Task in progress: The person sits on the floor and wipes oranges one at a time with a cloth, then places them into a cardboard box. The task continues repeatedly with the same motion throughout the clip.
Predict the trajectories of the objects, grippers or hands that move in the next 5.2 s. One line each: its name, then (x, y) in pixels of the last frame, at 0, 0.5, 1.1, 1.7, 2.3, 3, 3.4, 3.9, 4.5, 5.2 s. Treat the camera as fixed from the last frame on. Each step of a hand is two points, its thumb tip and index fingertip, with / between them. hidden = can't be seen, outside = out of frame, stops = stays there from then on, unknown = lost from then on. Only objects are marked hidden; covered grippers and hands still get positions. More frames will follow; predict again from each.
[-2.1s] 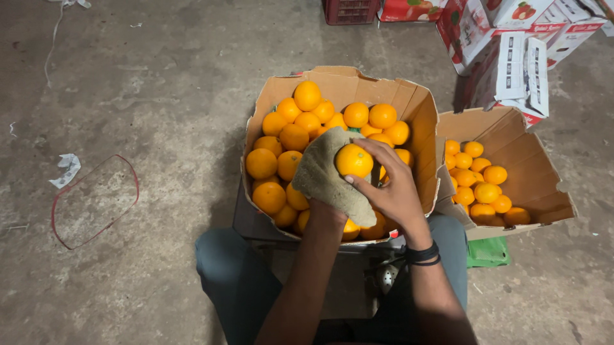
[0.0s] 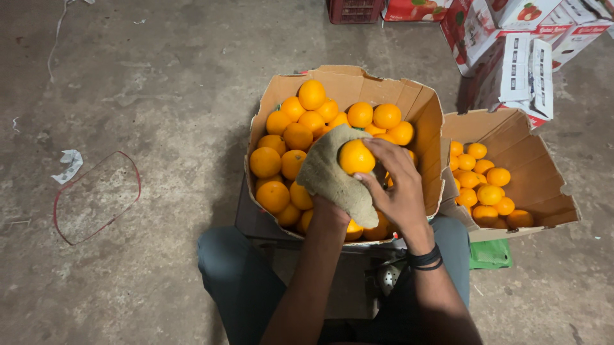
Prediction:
orange: (356, 158) (351, 168) (533, 156) (448, 139) (379, 124) (346, 171) (354, 158) (352, 171) (357, 180) (351, 172)
left hand: (317, 153)/(346, 139) (319, 150)/(343, 138) (313, 159)/(335, 144) (307, 162)/(327, 145) (310, 160)/(331, 142) (315, 157)/(346, 144) (311, 155)/(341, 138) unknown
right hand: (356, 176)/(367, 143) (352, 188)/(362, 154) (517, 144)/(486, 132) (383, 148)/(369, 132) (389, 143)/(378, 107) (354, 184)/(352, 155) (359, 173)/(365, 145) (363, 174)/(358, 153) (361, 187)/(355, 154) (360, 188)/(359, 153)

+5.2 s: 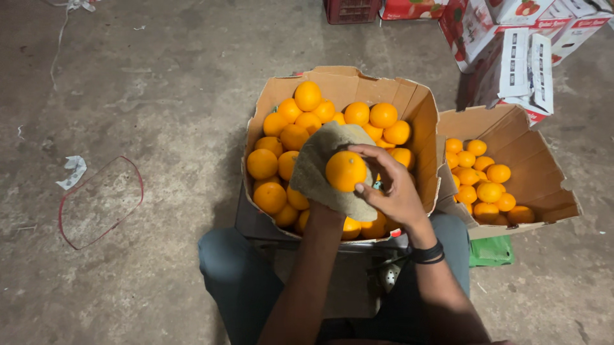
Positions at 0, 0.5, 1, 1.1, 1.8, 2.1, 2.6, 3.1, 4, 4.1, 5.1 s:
orange: (345, 171) (359, 144) (353, 148) (355, 143) (356, 151) (353, 156) (350, 161) (350, 161) (365, 141) (347, 167) (361, 143)
right hand: (355, 187)/(353, 151) (354, 171)/(363, 135) (352, 170)/(363, 135) (353, 168)/(364, 132) (353, 175)/(366, 133) (344, 180)/(360, 139) (347, 183)/(357, 141) (350, 179)/(356, 141) (352, 169)/(374, 128) (352, 184)/(358, 141) (352, 167)/(368, 132)

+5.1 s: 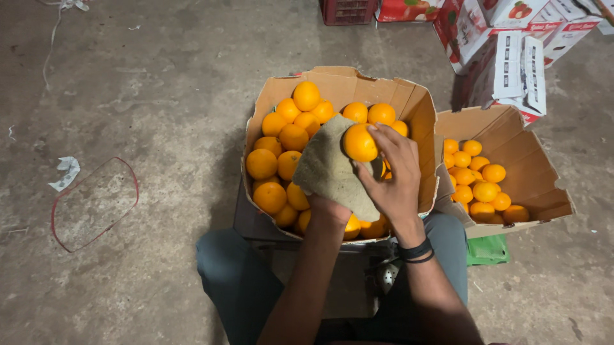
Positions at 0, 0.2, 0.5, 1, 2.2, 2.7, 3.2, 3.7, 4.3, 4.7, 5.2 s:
orange: (361, 143) (339, 166) (359, 146) (356, 149) (360, 148) (357, 156) (361, 155) (351, 153) (361, 152) (354, 166) (348, 165)
left hand: (311, 154)/(336, 134) (307, 157)/(329, 137) (335, 197)/(335, 140) (314, 152)/(335, 136) (313, 155)/(338, 139) (338, 196)/(338, 144) (320, 157)/(340, 136) (310, 157)/(332, 137) (313, 156)/(340, 135) (312, 156)/(338, 138) (305, 158)/(332, 138)
right hand: (353, 166)/(368, 132) (344, 188)/(351, 146) (352, 169)/(371, 133) (351, 172)/(368, 136) (354, 171)/(365, 140) (351, 176)/(364, 142) (351, 174)/(366, 136) (349, 176)/(361, 138) (347, 172)/(367, 135) (347, 181)/(356, 145) (351, 179)/(359, 148)

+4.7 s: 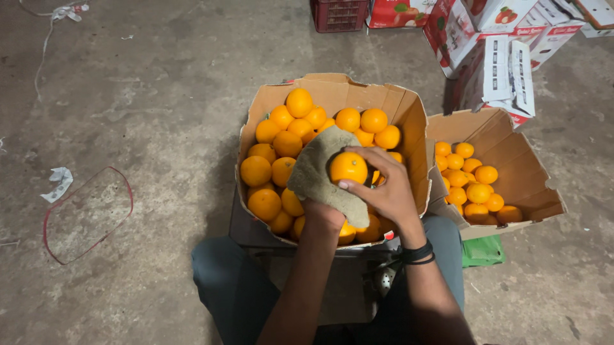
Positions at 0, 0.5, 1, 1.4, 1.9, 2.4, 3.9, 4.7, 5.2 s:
orange: (348, 170) (342, 169) (339, 168) (355, 155) (368, 147) (361, 154) (345, 173) (344, 173) (355, 168)
right hand: (341, 184)/(350, 149) (346, 183)/(352, 151) (336, 189)/(345, 147) (349, 177)/(367, 132) (358, 167)/(376, 133) (348, 172)/(367, 134) (344, 196)/(346, 156) (348, 188)/(347, 156) (356, 173)/(365, 142)

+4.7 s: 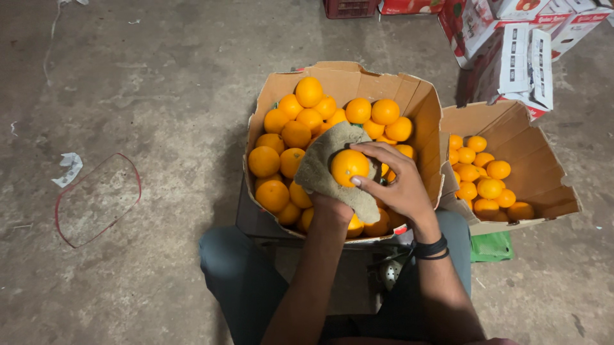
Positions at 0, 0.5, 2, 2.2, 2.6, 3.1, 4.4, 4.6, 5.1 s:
grey-green wiping cloth: (330, 173) (332, 172) (348, 163) (347, 163) (346, 163) (345, 164) (342, 167) (347, 170) (341, 161)
orange: (350, 168) (362, 162) hidden hidden hidden (469, 142) stops
orange: (385, 111) (385, 111) (385, 111) (383, 116) (399, 101) (362, 158) (353, 153) (355, 152) (351, 146)
left hand: (312, 153)/(341, 138) (314, 151)/(343, 135) (312, 150)/(343, 135) (312, 150)/(345, 136) (314, 149)/(348, 133) (320, 145)/(348, 127) (325, 144)/(350, 128) (327, 148)/(355, 132) (324, 138)/(347, 124)
right hand: (354, 183)/(354, 149) (362, 167)/(373, 135) (394, 110)/(389, 93) (385, 121)/(375, 100) (399, 117)/(404, 81) (369, 176)/(366, 137) (364, 171)/(356, 134) (370, 163)/(363, 134) (354, 167)/(358, 125)

